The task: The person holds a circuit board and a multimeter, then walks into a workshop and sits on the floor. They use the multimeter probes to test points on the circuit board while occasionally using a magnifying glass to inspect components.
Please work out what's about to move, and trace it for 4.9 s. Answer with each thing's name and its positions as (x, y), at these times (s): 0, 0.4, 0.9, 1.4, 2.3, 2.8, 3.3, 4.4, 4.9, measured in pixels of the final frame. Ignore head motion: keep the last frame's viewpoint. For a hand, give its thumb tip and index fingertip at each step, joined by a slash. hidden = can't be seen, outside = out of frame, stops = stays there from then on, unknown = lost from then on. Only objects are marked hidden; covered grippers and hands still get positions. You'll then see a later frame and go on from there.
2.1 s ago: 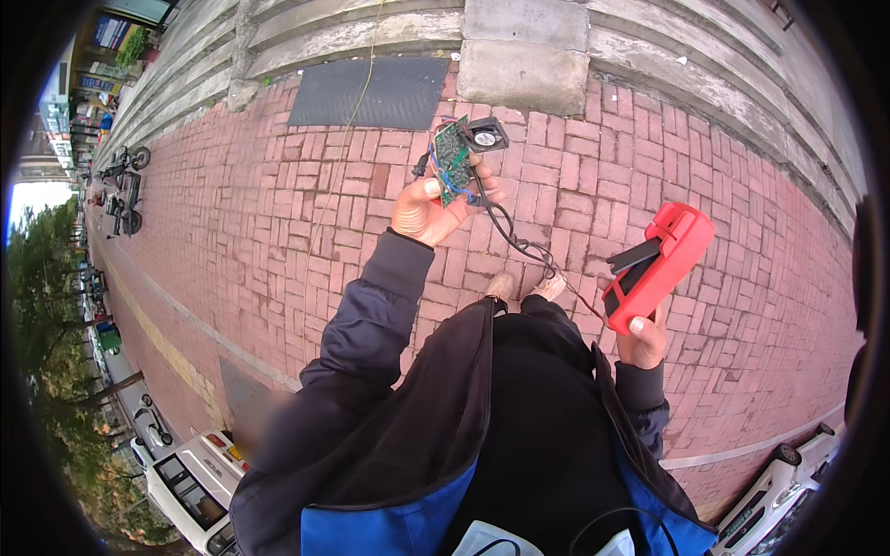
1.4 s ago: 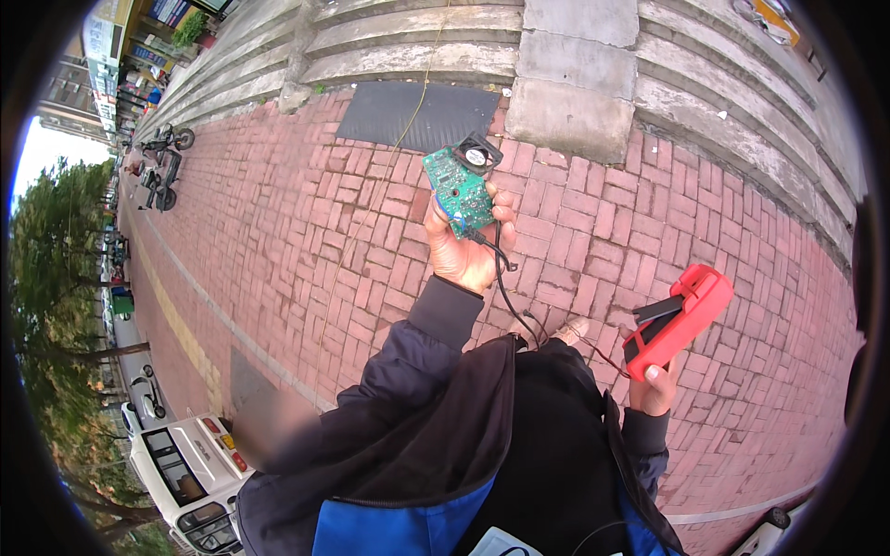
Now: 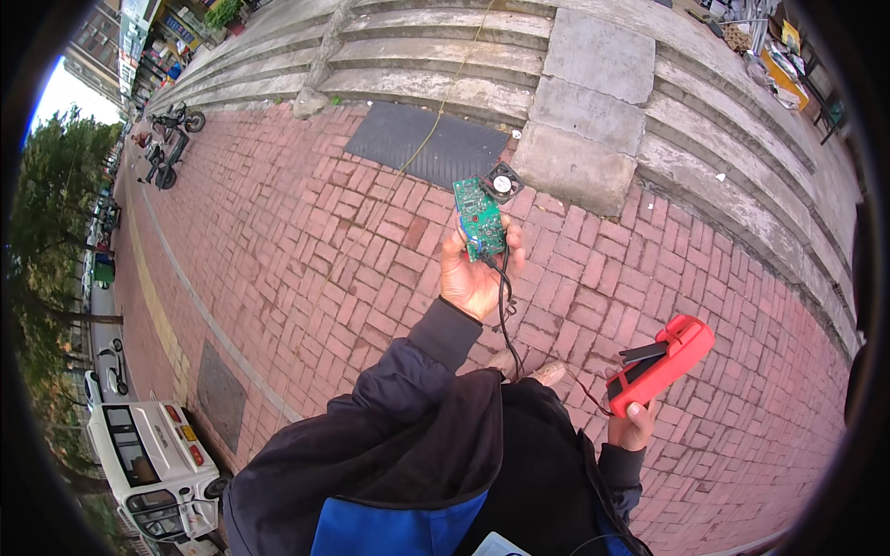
circuit board with small fan and wires: (478, 218) (475, 225) (477, 221) (478, 220) (477, 216) (494, 219) (513, 219) (528, 238) (523, 244)
left hand: (454, 230)/(503, 217) (445, 240)/(501, 227) (451, 234)/(501, 220) (452, 235)/(502, 222) (448, 225)/(499, 216) (474, 235)/(512, 220) (508, 250)/(521, 228) (524, 261)/(501, 240) (519, 259)/(500, 240)

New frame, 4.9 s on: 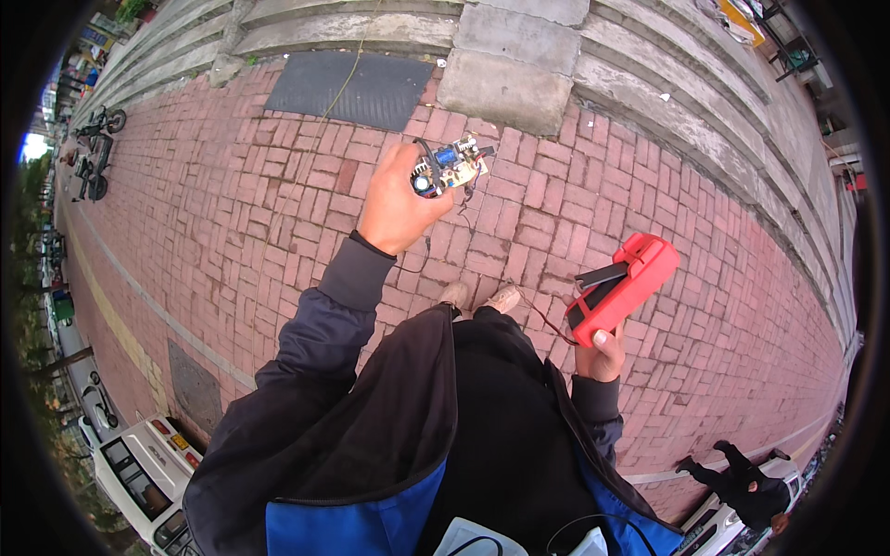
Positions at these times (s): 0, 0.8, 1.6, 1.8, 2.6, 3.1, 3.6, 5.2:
circuit board with small fan and wires: (449, 168) (454, 171) (465, 176) (467, 177) (478, 179) (477, 184) stops
left hand: (448, 186)/(422, 167) (451, 192)/(429, 171) (461, 199)/(438, 177) (463, 201)/(441, 177) (471, 199)/(462, 167) (472, 211)/(468, 161) (477, 214)/(469, 162) (469, 214)/(461, 177)

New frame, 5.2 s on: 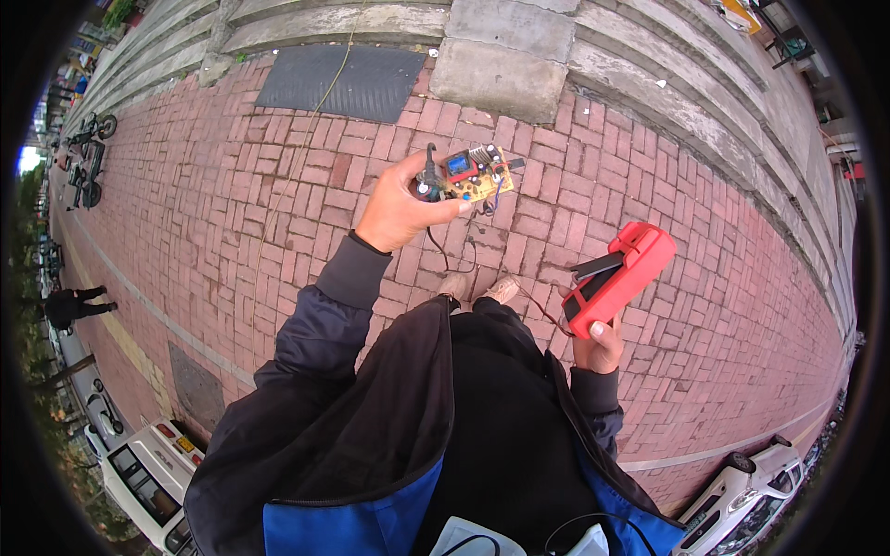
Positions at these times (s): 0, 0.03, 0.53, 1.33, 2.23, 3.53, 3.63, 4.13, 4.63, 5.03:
circuit board with small fan and wires: (464, 177) (466, 177) (475, 184) (481, 184) (470, 178) (511, 128) (516, 112) (538, 8) outside outside
red digital multimeter: (620, 278) (620, 278) (619, 278) (618, 279) (617, 280) (674, 244) (695, 236) (760, 149) (773, 86) (763, 44)
left hand: (462, 208)/(454, 170) (463, 209)/(455, 168) (474, 213)/(461, 174) (473, 204)/(465, 164) (466, 207)/(454, 172) (505, 153)/(488, 124) (510, 137)/(495, 104) (546, 20)/(528, 3) outside outside
right hand: (595, 326)/(593, 279) (595, 326)/(593, 280) (597, 324)/(596, 276) (597, 325)/(594, 277) (596, 326)/(592, 278) (659, 285)/(649, 244) (681, 274)/(672, 232) (755, 165)/(747, 149) (769, 93)/(763, 91) (761, 46)/(755, 48)

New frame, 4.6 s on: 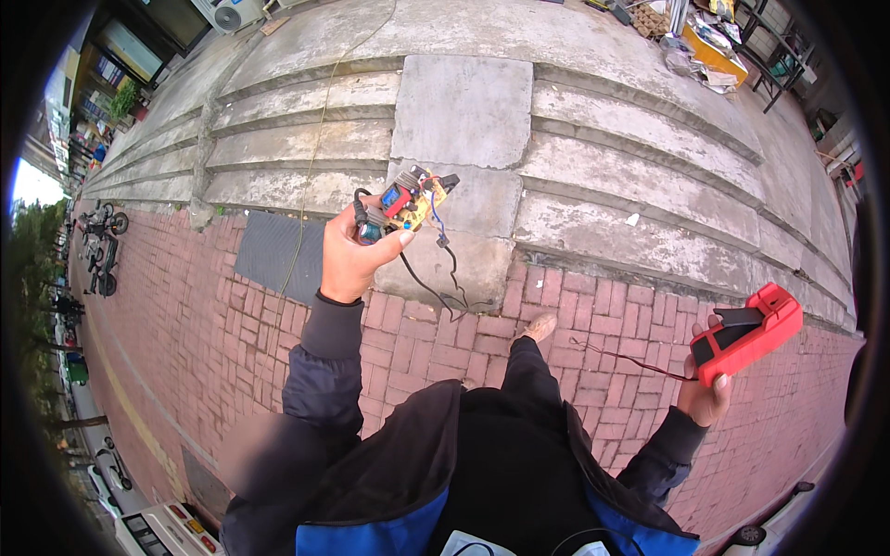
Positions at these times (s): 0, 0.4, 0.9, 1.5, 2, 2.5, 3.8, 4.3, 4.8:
circuit board with small fan and wires: (402, 206) (491, 54) outside outside outside outside outside outside outside
red digital multimeter: (747, 334) (760, 193) (749, 59) outside outside outside outside outside outside
left hand: (407, 232)/(398, 205) (505, 67)/(489, 57) outside outside outside outside outside outside outside
right hand: (723, 377)/(733, 326) (756, 216)/(747, 196) (748, 68)/(744, 70) outside outside outside outside outside outside

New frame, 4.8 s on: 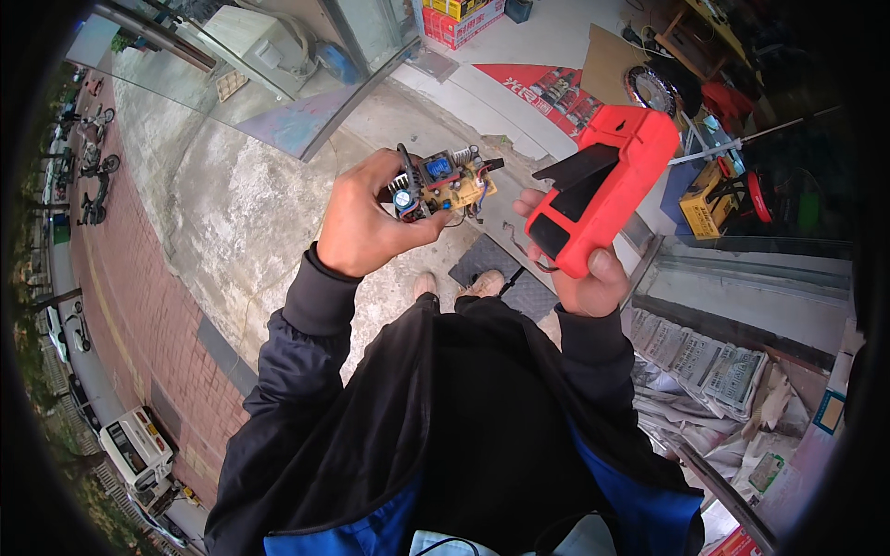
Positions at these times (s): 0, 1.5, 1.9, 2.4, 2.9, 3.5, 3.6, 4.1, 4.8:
circuit board with small fan and wires: (444, 183) (355, 166) (355, 167) (361, 165) (385, 160) (377, 184) (378, 186) (387, 191) (405, 206)
red digital multimeter: (604, 188) (265, 363) (276, 366) (287, 372) (290, 369) (288, 372) (287, 373) (289, 376) (294, 380)
left hand: (432, 218)/(417, 174) (321, 181)/(369, 162) (309, 177)/(371, 160) (324, 175)/(383, 167) (344, 174)/(389, 176) (342, 175)/(401, 210) (344, 176)/(402, 213) (350, 180)/(411, 217) (363, 189)/(417, 196)
right hand: (592, 254)/(555, 182) (344, 370)/(317, 320) (398, 206)/(409, 154) (379, 233)/(381, 216) (355, 234)/(354, 206) (409, 191)/(451, 120) (412, 188)/(450, 120) (425, 193)/(453, 126) (459, 204)/(481, 146)

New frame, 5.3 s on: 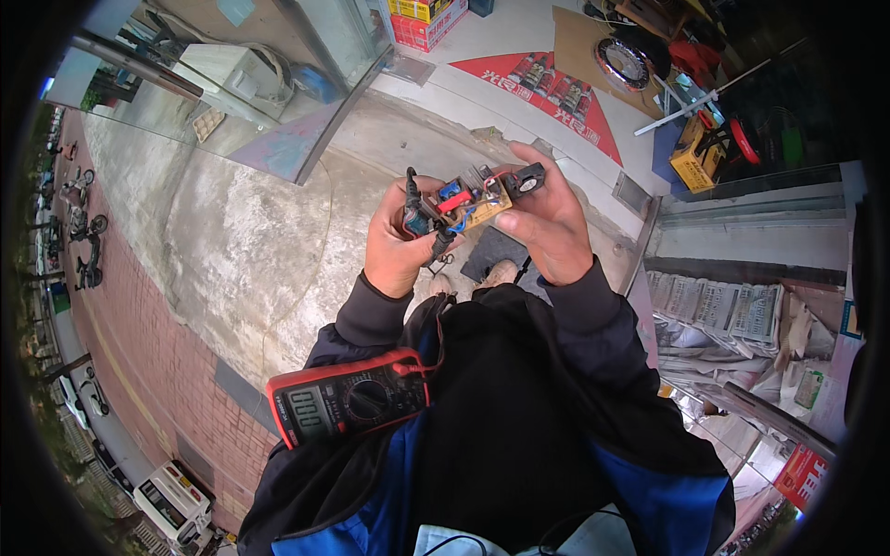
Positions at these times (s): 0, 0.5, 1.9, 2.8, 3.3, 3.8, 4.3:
circuit board with small fan and wires: (462, 204) (488, 219) (476, 213) (464, 217) (462, 215) (464, 214) (473, 221)
left hand: (460, 236)/(440, 188) (474, 266)/(452, 205) (452, 249)/(444, 199) (454, 251)/(446, 200) (455, 252)/(443, 205) (461, 251)/(449, 205) (466, 250)/(454, 207)
right hand: (503, 218)/(512, 149) (524, 238)/(534, 143) (520, 239)/(515, 182) (510, 236)/(497, 186) (519, 217)/(517, 189) (523, 207)/(526, 170) (520, 230)/(515, 211)

